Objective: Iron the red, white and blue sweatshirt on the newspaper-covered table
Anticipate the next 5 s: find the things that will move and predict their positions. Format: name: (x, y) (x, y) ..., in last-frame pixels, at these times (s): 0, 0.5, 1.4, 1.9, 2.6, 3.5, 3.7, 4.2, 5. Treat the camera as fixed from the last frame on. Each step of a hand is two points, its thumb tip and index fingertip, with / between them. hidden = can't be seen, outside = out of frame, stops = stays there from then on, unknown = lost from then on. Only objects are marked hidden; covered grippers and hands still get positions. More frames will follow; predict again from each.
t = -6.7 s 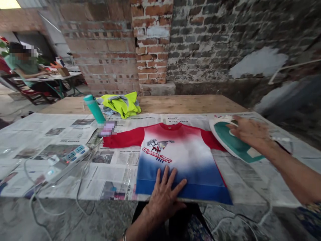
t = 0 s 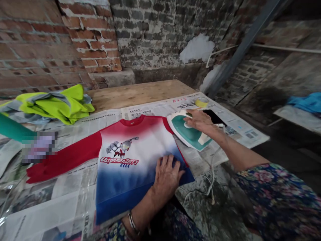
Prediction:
white and teal steam iron: (189, 130) (216, 134) (200, 133) (201, 134) (142, 126) (173, 121) (173, 145) (177, 183) (198, 163)
left hand: (181, 172)/(178, 163) (178, 170)/(176, 156) (161, 117)/(161, 116) (164, 127)/(164, 122) (148, 176)/(143, 158) (143, 179)/(138, 161) (145, 180)/(134, 159) (144, 184)/(131, 160) (145, 185)/(135, 166)
right hand: (185, 119)/(185, 112) (212, 119)/(214, 112) (197, 124)/(195, 117) (198, 123)/(196, 118) (137, 118)/(133, 113) (170, 114)/(171, 107) (171, 134)/(165, 125) (174, 173)/(163, 158) (193, 150)/(187, 138)

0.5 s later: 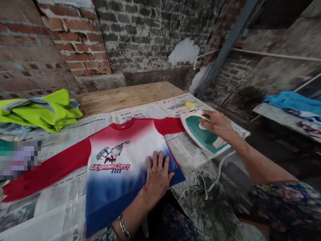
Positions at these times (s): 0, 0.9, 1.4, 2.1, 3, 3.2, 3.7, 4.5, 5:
white and teal steam iron: (204, 133) (190, 133) (191, 133) (133, 130) (164, 123) (164, 146) (169, 184) (188, 162) (175, 158)
left hand: (171, 171)/(168, 157) (152, 119)/(152, 118) (156, 129)/(155, 124) (141, 180)/(135, 161) (137, 183)/(131, 165) (138, 184)/(126, 164) (137, 188)/(123, 165) (138, 189)/(127, 171) (168, 204)/(162, 173)
right hand: (199, 119)/(201, 112) (186, 124)/(184, 117) (187, 123)/(185, 118) (127, 122)/(123, 117) (160, 116)/(160, 109) (161, 136)/(156, 127) (166, 174)/(154, 161) (183, 150)/(177, 139) (171, 146)/(165, 136)

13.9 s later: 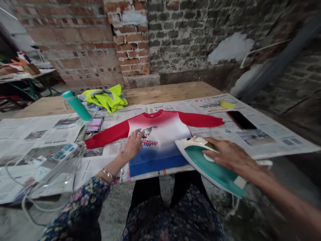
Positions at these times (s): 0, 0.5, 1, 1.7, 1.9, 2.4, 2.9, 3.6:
white and teal steam iron: (211, 165) (182, 145) (195, 126) (213, 153) (224, 140) (184, 119) (213, 115) (214, 122)
left hand: (140, 143)/(145, 134) (161, 174)/(158, 156) (160, 172)/(158, 155) (159, 171)/(157, 162) (160, 172)/(156, 161) (194, 175)/(190, 151) (193, 173)/(190, 150) (190, 172)/(189, 149)
right hand: (204, 150)/(199, 141) (178, 134)/(177, 129) (194, 115)/(194, 116) (209, 139)/(205, 131) (219, 129)/(217, 122) (180, 110)/(179, 108) (210, 106)/(212, 103) (210, 113)/(211, 109)

